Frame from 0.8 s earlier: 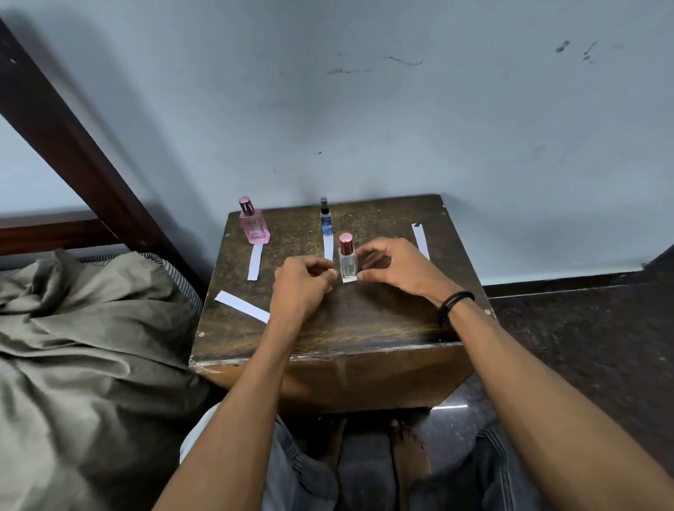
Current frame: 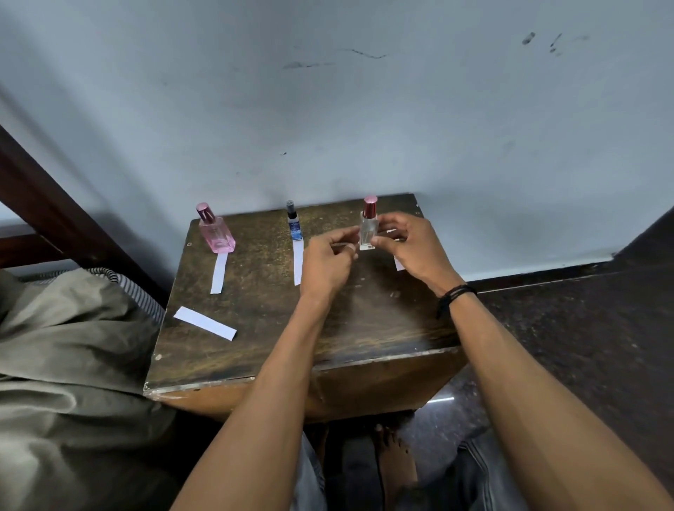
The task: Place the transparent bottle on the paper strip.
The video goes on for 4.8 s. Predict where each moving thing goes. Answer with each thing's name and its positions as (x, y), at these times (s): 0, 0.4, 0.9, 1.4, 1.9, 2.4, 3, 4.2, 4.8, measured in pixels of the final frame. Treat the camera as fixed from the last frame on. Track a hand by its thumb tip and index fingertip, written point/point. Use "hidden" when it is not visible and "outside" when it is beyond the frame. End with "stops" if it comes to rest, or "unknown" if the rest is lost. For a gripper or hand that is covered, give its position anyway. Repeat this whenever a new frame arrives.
clear glass perfume bottle with pink cap: (369, 224) (392, 206) (393, 208) stops
white paper strip: (205, 323) (205, 323) (205, 323) (205, 323) (205, 323) (205, 323) (205, 323) (205, 323) (183, 314)
left hand: (349, 250)/(357, 229) (369, 244)/(378, 214) (372, 245)/(384, 214) (372, 250)/(383, 218) (374, 250)/(383, 217) (364, 242)/(371, 219) (302, 270)/(329, 271) (284, 330)/(295, 310) (216, 333)/(203, 315)
right hand: (370, 241)/(370, 223) (393, 222)/(392, 205) (397, 225)/(395, 208) (397, 228)/(395, 211) (398, 228)/(397, 210) (411, 231)/(413, 202) (425, 225)/(419, 214) (343, 302)/(337, 301) (345, 300)/(340, 302)

